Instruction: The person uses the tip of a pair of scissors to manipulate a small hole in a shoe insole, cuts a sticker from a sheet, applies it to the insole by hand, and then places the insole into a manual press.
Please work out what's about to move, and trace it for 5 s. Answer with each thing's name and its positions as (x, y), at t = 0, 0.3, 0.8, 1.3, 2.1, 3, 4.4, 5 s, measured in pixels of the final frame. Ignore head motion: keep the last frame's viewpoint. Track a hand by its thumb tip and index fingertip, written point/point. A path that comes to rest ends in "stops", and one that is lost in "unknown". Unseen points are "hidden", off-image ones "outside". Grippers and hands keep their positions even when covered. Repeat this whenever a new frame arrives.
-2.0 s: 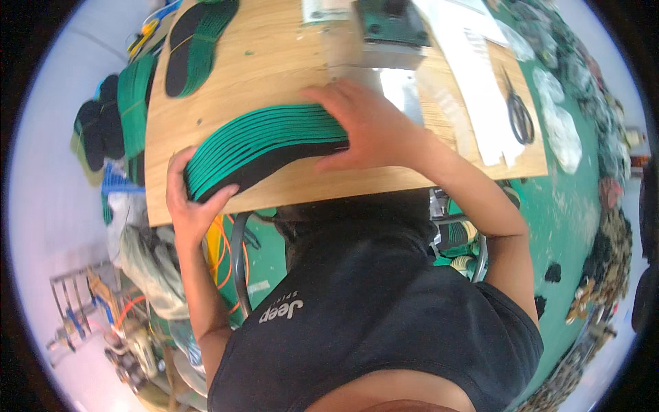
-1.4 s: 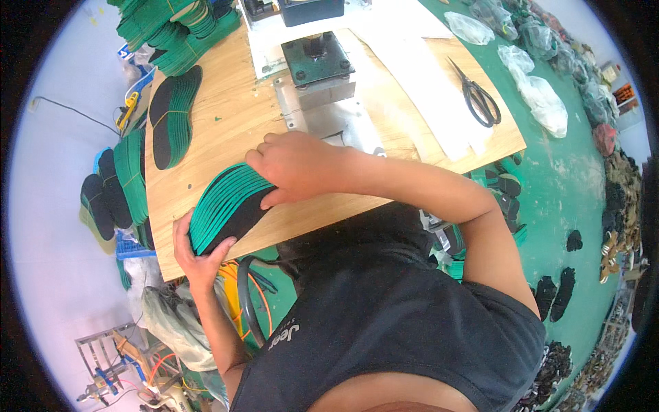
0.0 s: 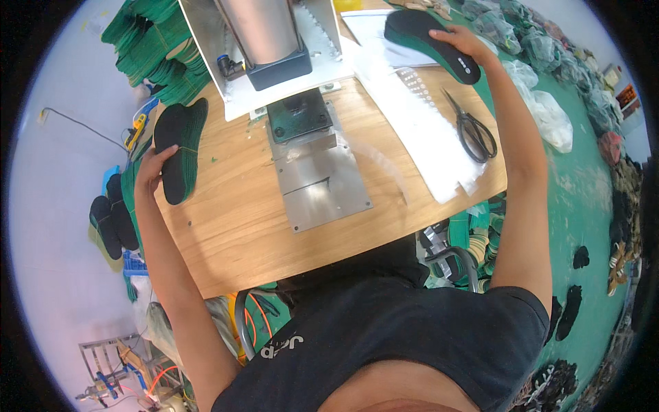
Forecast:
stack of black and green insoles with white logo: (430, 43) (431, 66) (364, 110) stops
stack of black and green insoles: (180, 147) (188, 146) (137, 198) (184, 210) (180, 219) (240, 240) (250, 245) (263, 248)
yellow rubber band: (186, 148) (196, 144) (136, 187) (177, 226) (260, 303) (287, 205) (332, 196) (352, 198)
left hand: (175, 144)/(172, 143) (183, 144)/(169, 139) (130, 197)/(135, 186) (153, 223)/(159, 196) (174, 281)/(170, 230) (200, 267)/(177, 195) (244, 266)/(218, 231) (246, 275)/(217, 242)
right hand: (432, 39)/(439, 38) (431, 51)/(441, 37) (424, 104)/(426, 104) (226, 231)/(207, 216) (290, 321)/(290, 320) (287, 245)/(259, 208) (313, 234)/(293, 191) (328, 241)/(316, 204)

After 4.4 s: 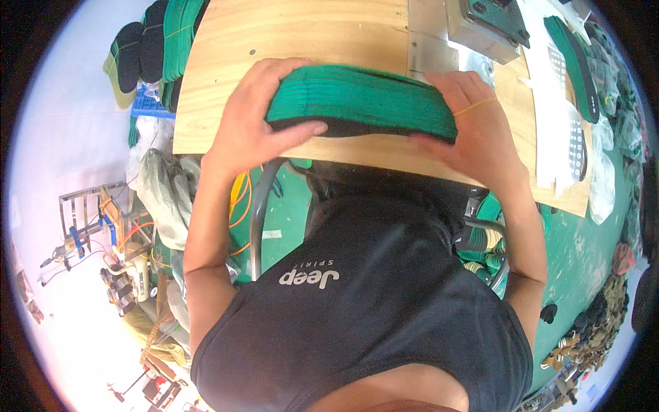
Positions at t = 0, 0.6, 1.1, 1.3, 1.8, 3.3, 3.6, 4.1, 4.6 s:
stack of black and green insoles: (358, 101) (373, 115) (381, 125) (382, 126) (389, 119) (385, 93) (389, 94) stops
yellow rubber band: (474, 106) (489, 122) (497, 144) (499, 147) (510, 148) (516, 144) stops
left hand: (317, 127)/(308, 66) (312, 140)/(298, 80) (316, 141)/(303, 78) (317, 147)/(306, 81) (317, 120)/(296, 57) (303, 117)/(308, 45) (306, 110)/(310, 42) (303, 118)/(303, 45) (300, 111)/(304, 40)
right hand: (424, 130)/(438, 72) (433, 148)/(451, 102) (445, 160)/(463, 109) (447, 163)/(463, 112) (458, 157)/(478, 109) (472, 145)/(493, 96) (468, 145)/(493, 99) (471, 140)/(495, 101) (466, 144)/(489, 104)

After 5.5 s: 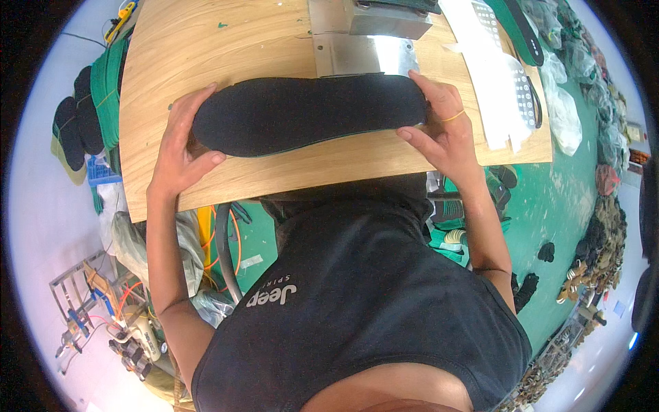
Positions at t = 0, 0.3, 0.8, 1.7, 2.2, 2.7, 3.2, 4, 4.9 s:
stack of black and green insoles: (309, 112) (308, 112) (308, 110) (309, 112) (303, 95) (302, 70) (295, 47) (296, 52) (287, 56)
yellow rubber band: (453, 116) (456, 117) (454, 111) (452, 108) (448, 95) (442, 71) (436, 50) (442, 56) (465, 60)
left hand: (228, 156)/(211, 89) (231, 159)/(209, 84) (233, 151)/(211, 80) (230, 163)/(214, 90) (227, 143)/(207, 72) (224, 111)/(204, 51) (223, 83)/(207, 29) (221, 87)/(204, 32) (205, 93)/(192, 47)
right hand: (401, 131)/(415, 76) (404, 134)/(422, 77) (403, 128)/(416, 72) (405, 129)/(413, 73) (404, 112)/(413, 60) (396, 84)/(408, 40) (393, 61)/(401, 34) (398, 68)/(406, 39) (429, 61)/(437, 31)

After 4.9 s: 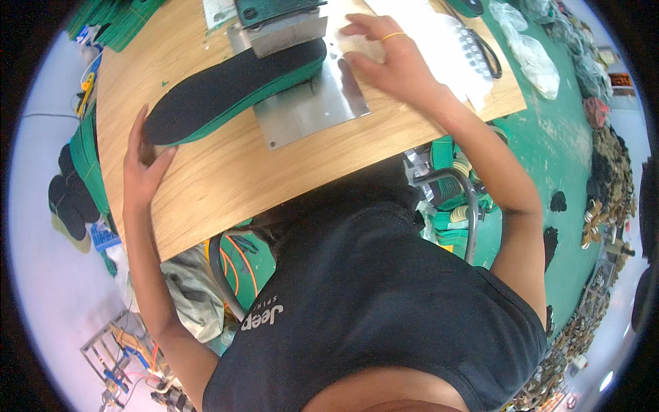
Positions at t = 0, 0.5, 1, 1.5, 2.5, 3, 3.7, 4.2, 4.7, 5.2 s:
yellow rubber band: (391, 36) (438, 31) (499, 34) (493, 90) (470, 174) (464, 168) (462, 171) (484, 182) (441, 189) (397, 196)
translucent sheet of white logo stickers: (474, 55) (447, 84) (421, 113) (363, 112) (360, 131) (368, 146) (367, 150) (344, 157) (308, 162) (226, 160)
blank translucent film strip: hidden hidden (423, 40) (419, 68) (417, 82) (421, 94) (426, 102) (412, 113) (412, 113) (372, 178)
black scissors: (486, 51) (486, 51) (473, 43) (465, 38) (444, 166) (439, 162) (433, 164) (450, 169) (478, 67) (479, 67)
left hand: (169, 146)/(146, 109) (225, 120)/(210, 76) (411, 122)/(413, 97) (379, 85)/(383, 90) (381, 99)/(384, 102) (391, 114)/(391, 115) (390, 121)/(389, 120) (366, 129)/(363, 125) (326, 135)/(326, 130) (209, 136)/(212, 131)
right hand: (356, 51)/(352, 19) (461, 4)/(455, 7) (452, 18)/(446, 24) (478, 49)/(484, 38) (456, 214)/(434, 154) (460, 206)/(423, 152) (446, 208)/(422, 150) (449, 200)/(454, 153) (484, 68)/(493, 55) (374, 203)/(372, 195)

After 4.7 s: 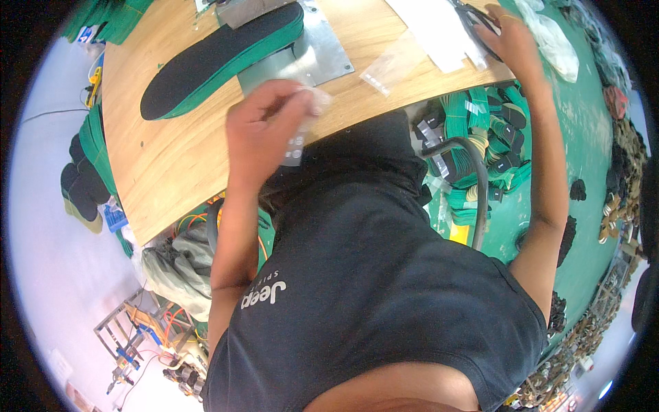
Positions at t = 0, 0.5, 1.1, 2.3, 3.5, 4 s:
yellow rubber band: (440, 152) (392, 160) hidden (370, 17) (375, 17) hidden
translucent sheet of white logo stickers: (299, 129) (214, 132) (232, 124) (333, 11) (339, 13) (347, 11)
blank translucent film strip: (392, 64) (358, 139) hidden hidden hidden hidden
left hand: (304, 96)/(306, 92) (194, 108)/(197, 103) (213, 115)/(214, 106) (144, 100)/(148, 80) (178, 114)/(152, 76) (181, 115)/(155, 78)
right hand: (484, 26)/(492, 14) (367, 168)/(364, 160) (344, 178)/(340, 153) (341, 11)/(330, 19) (348, 13)/(337, 17) (356, 12)/(341, 15)

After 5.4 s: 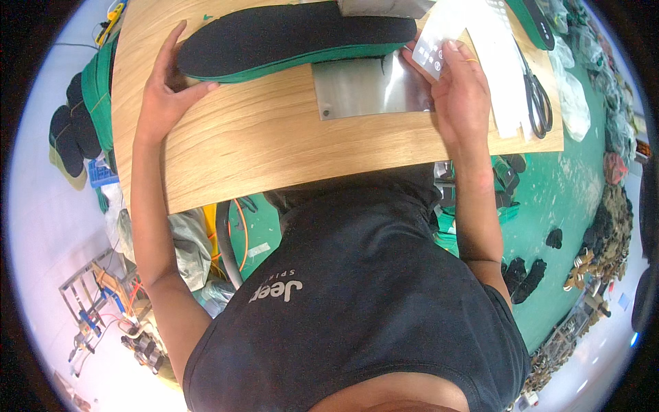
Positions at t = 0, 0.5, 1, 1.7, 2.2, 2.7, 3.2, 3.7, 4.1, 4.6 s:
yellow rubber band: (471, 60) (450, 78) (420, 106) (409, 122) (477, 97) (447, 80) (428, 62) (428, 59) hidden hidden
translucent sheet of white logo stickers: (437, 41) (443, 44) (352, 100) (356, 131) (432, 85) (400, 85) (380, 68) (383, 67) (389, 64) (391, 61)
left hand: (215, 81)/(186, 23) (187, 68)/(179, 24) (298, 75)/(310, 72) (314, 103)/(322, 105) (310, 26)/outside (324, 50)/outside (342, 42)/(309, 9) (341, 43)/(303, 8) (328, 60)/(307, 6) (327, 61)/(305, 6)
right hand: (449, 44)/(436, 40) (458, 49)/(441, 41) (371, 106)/(365, 114) (360, 127)/(355, 137) (444, 77)/(428, 83) (414, 68)/(405, 86) (393, 51)/(384, 71) (393, 45)/(383, 70) (401, 41)/(390, 63) (397, 42)/(386, 60)

